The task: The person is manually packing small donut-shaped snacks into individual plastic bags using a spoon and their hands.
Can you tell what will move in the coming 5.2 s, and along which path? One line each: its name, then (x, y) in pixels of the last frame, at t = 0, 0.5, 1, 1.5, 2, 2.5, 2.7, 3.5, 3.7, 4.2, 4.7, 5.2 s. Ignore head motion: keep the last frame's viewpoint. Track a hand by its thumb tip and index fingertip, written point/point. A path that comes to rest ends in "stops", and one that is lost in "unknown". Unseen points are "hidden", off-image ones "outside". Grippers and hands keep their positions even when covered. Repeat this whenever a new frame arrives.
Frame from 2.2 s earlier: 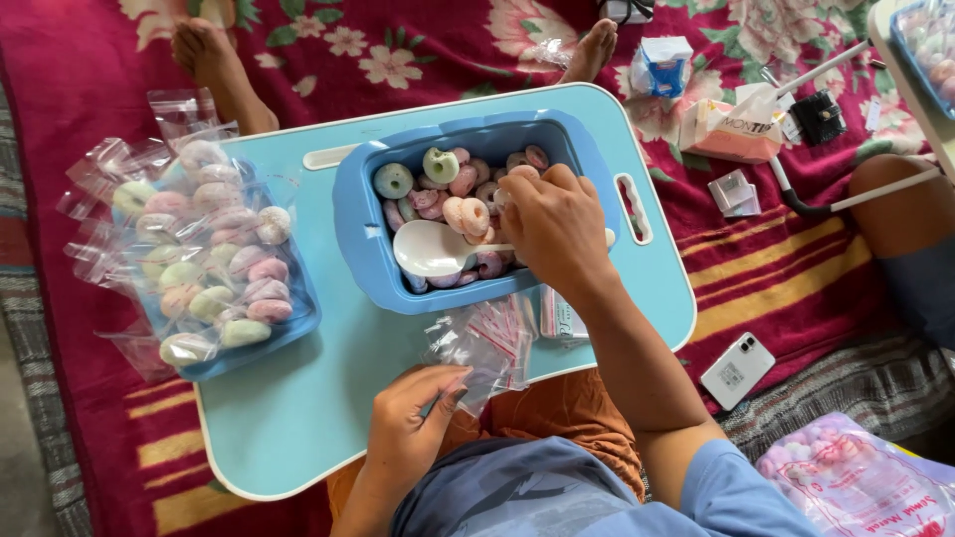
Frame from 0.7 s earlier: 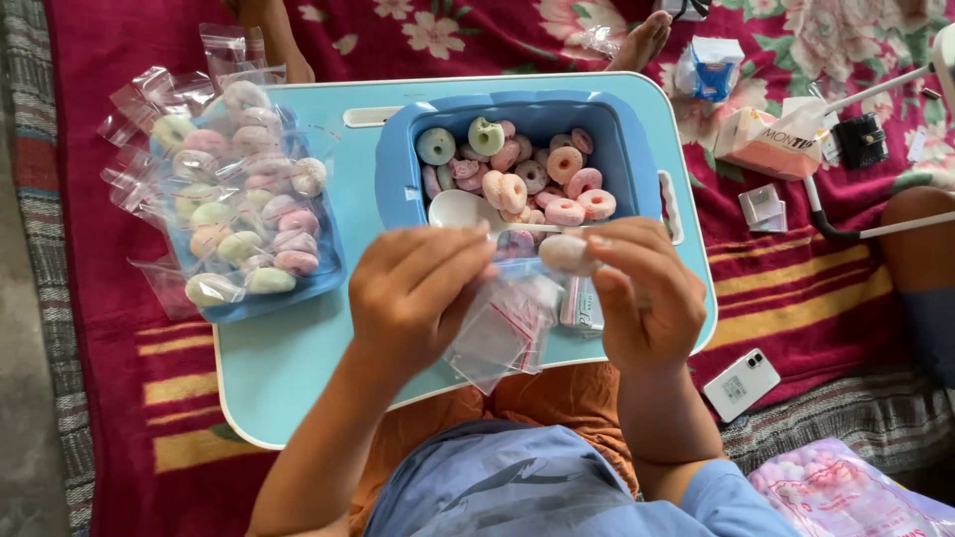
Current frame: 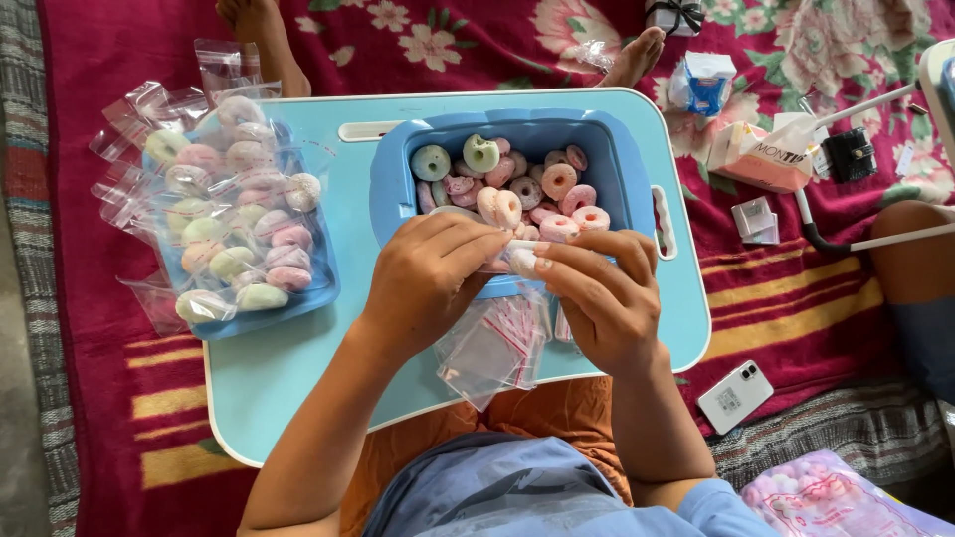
pale lilac donut snack: (521, 260) (513, 268) (511, 261) (504, 249) (489, 250) (262, 270) (175, 361) (238, 307) (205, 292) (192, 145) (168, 138) (168, 138)
small clear zip bag: (503, 260) (498, 259) (493, 267) (489, 256) (488, 246) (239, 286) (157, 367) (219, 310) (180, 297) (171, 133) (163, 118) (163, 118)
left hand: (503, 251)/(507, 240) (487, 240)/(484, 238) (501, 257)/(506, 242) (509, 262)/(496, 243) (500, 259)/(495, 230) (273, 289)/(234, 268) (175, 366)/(132, 352) (243, 310)/(210, 294) (210, 295)/(173, 285) (167, 132)/(143, 156) (145, 132)/(104, 133) (491, 368)/(489, 356)
right hand: (555, 276)/(533, 264) (537, 289)/(522, 276) (535, 273)/(519, 263) (556, 297)/(522, 232) (510, 231)/(506, 228) (561, 207)/(554, 197) (551, 212)/(557, 204) (541, 217)/(547, 204) stops

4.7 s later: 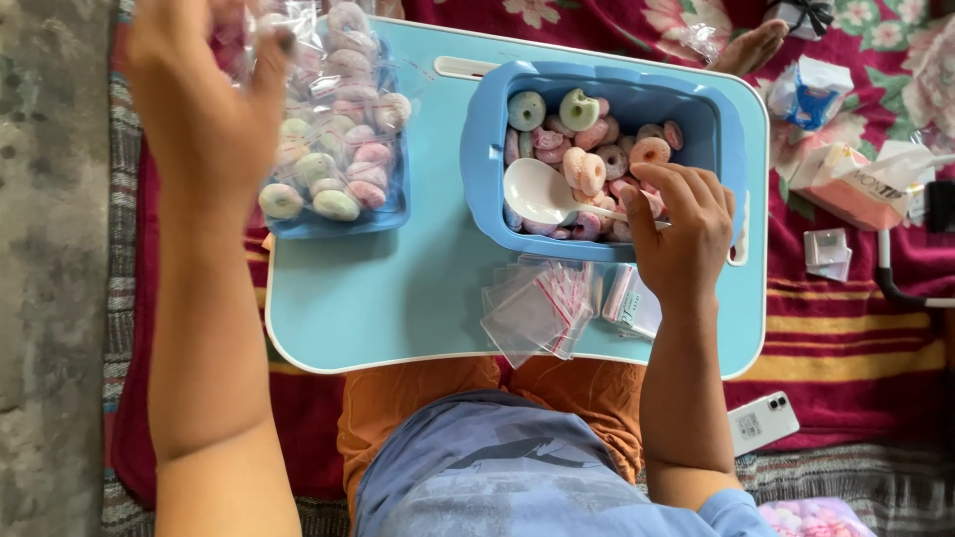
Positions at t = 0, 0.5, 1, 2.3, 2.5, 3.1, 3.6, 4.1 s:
small clear zip bag: hidden (535, 317) (531, 327) (535, 333) (542, 336) (544, 339) (560, 347) (552, 363)
left hand: (277, 11)/(241, 3) (532, 331)/(533, 319) (529, 306)/(530, 302) (548, 328)/(541, 328) (552, 324)/(546, 330) (552, 324)/(544, 330) (547, 334)/(563, 331) (556, 364)/(555, 368)
right hand: (625, 181)/(634, 175) (629, 182)/(632, 174) (632, 268)/(628, 264) (565, 354)/(547, 353) (571, 336)/(552, 332) (570, 333)/(552, 327) (560, 343)/(563, 334) (565, 351)/(569, 350)

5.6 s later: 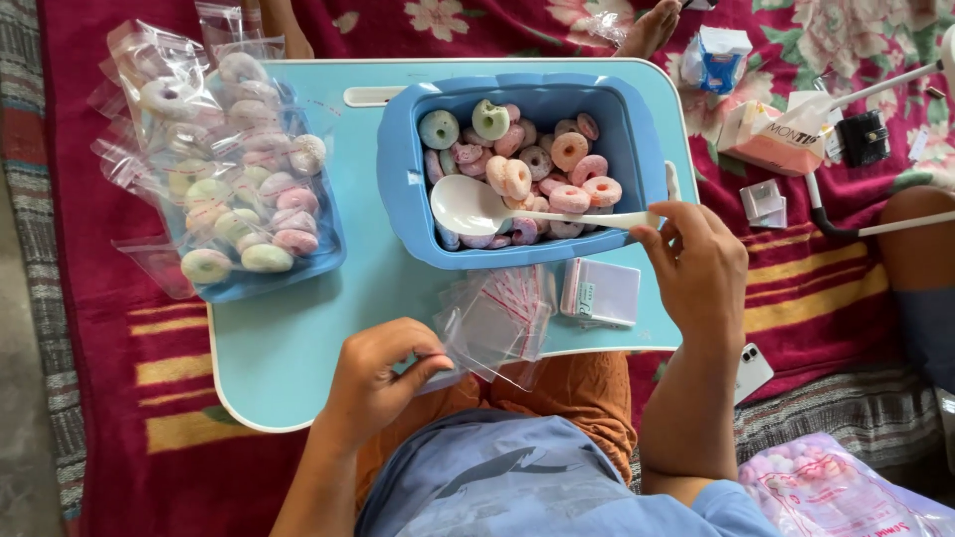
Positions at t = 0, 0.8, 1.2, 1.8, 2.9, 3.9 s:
white plastic spoon: (512, 213) (587, 168) (600, 169) (581, 201) (610, 192) (593, 180)
small clear zip bag: (440, 368) (453, 358) (451, 361) (453, 353) (485, 188) (487, 187)
purple donut snack: hidden (474, 226) (474, 226) (506, 171) (527, 154) (502, 170)
left hand: (450, 352)/(440, 362) (468, 354)/(453, 361) (468, 355)/(453, 363) (463, 353)/(444, 351) (497, 189)/(490, 191) (503, 194)/(500, 195)
right hand: (636, 223)/(654, 213) (652, 246)/(631, 242) (669, 270)/(652, 262) (705, 222)/(674, 236) (755, 305)/(726, 296) (712, 368)/(709, 348)

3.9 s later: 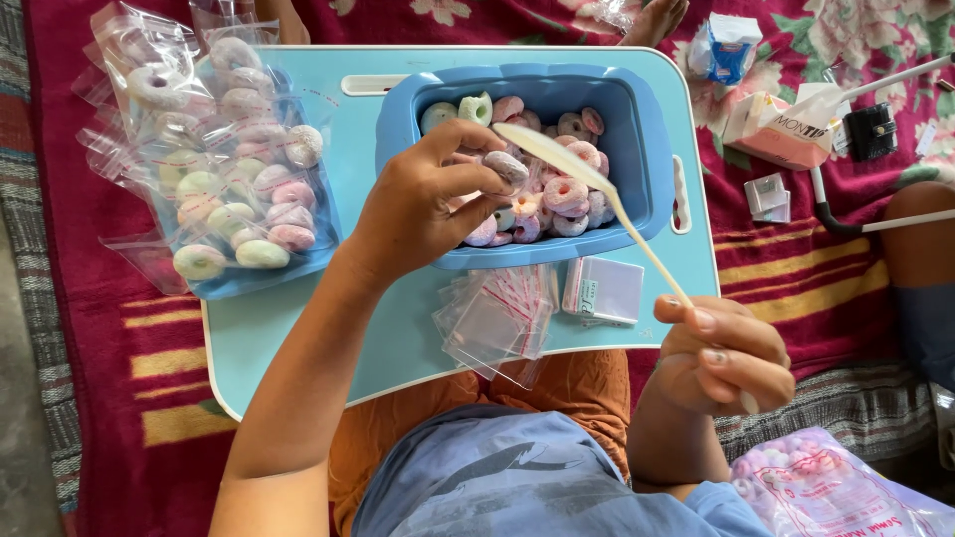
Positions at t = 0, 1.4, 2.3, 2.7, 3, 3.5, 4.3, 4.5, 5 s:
white plastic spoon: (604, 188) (565, 172) stops
small clear zip bag: (489, 186) (508, 199) (533, 301) (261, 142) (215, 66) (204, 128) stops
purple donut snack: (506, 169) (512, 197) (367, 128) (317, 105) (283, 96) (229, 83) stops
left hand: (507, 195)/(504, 196) (486, 169)/(484, 164) (552, 294)/(541, 270) (311, 73)/(304, 87) (229, 46)/(185, 3) (73, 71)/(42, 103) (486, 324)/(477, 327) (487, 335)/(490, 331) (452, 350)/(522, 333)
right hand: (721, 380)/(717, 359) (752, 270)/(738, 206) (546, 297)/(584, 254) (593, 306)/(630, 255) (601, 295)/(632, 248) (633, 289)/(665, 250) (642, 292)/(653, 270) (633, 316)/(634, 304) (528, 332)/(554, 282)

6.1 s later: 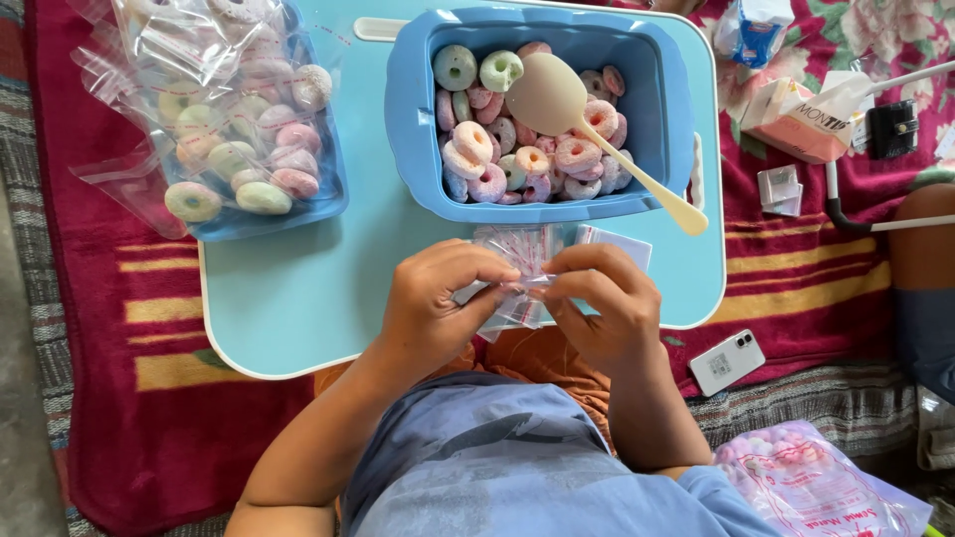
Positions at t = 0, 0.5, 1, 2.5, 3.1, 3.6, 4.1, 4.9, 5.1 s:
small clear zip bag: (525, 295) (523, 316) (507, 332) (508, 300) (510, 351) (505, 356) (507, 326) (497, 304) (497, 299)
pale green donut snack: (455, 67) (455, 67) (455, 67) (544, 268) (540, 352) (549, 366) (520, 303) (503, 285) (510, 285)
left hand: (512, 277)/(518, 283) (511, 297)/(539, 295) (520, 328)/(515, 315) (496, 263)/(493, 270) (505, 312)/(487, 340) (509, 333)/(494, 339) (523, 318)/(519, 291) (510, 302)/(500, 303) (505, 302)/(499, 302)
right hand: (543, 276)/(539, 289) (529, 294)/(525, 297) (521, 326)/(525, 324) (539, 282)/(536, 252) (543, 363)/(520, 343) (567, 373)/(531, 356) (521, 324)/(524, 280) (525, 288)/(504, 276) (527, 292)/(515, 285)

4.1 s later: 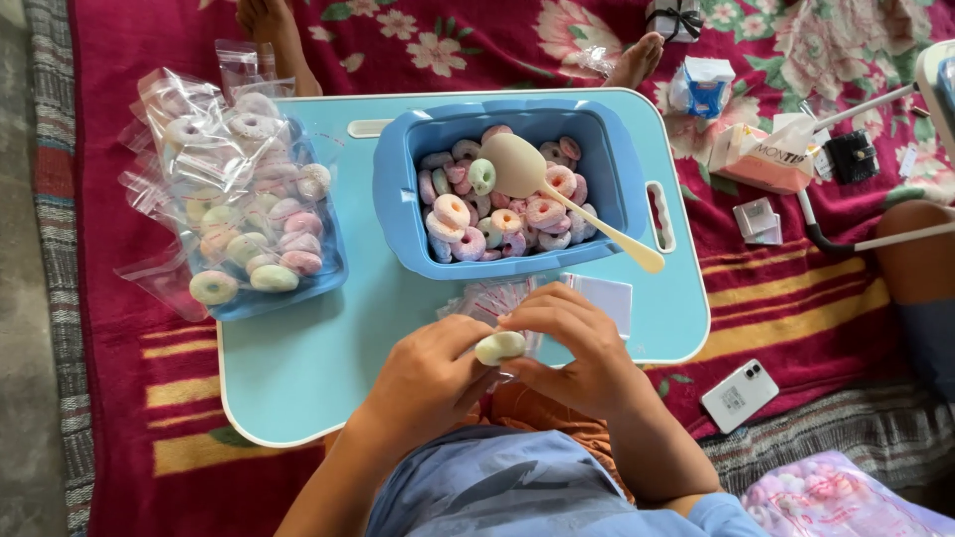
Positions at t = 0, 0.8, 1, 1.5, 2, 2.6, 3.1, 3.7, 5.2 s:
small clear zip bag: (492, 370) (482, 351) (481, 346) (501, 350) (481, 360) (240, 252) (199, 182) stops
pale green donut snack: (500, 348) (487, 333) (492, 331) (486, 346) (467, 367) (270, 260) (200, 189) stops
left hand: (506, 361)/(502, 337) (494, 348)/(485, 350) (490, 349)/(485, 349) (487, 365)/(490, 367) (499, 369)/(493, 311) (234, 250)/(210, 245) (136, 158)/(75, 111) (481, 349)/(469, 356) (479, 336)/(477, 336)
right hand: (501, 366)/(501, 326) (505, 334)/(483, 324) (505, 337)/(494, 331) (491, 381)/(493, 353) (500, 353)/(498, 349) (523, 348)/(520, 304) (541, 344)/(546, 299) (585, 308)/(594, 276) (495, 354)/(499, 321)

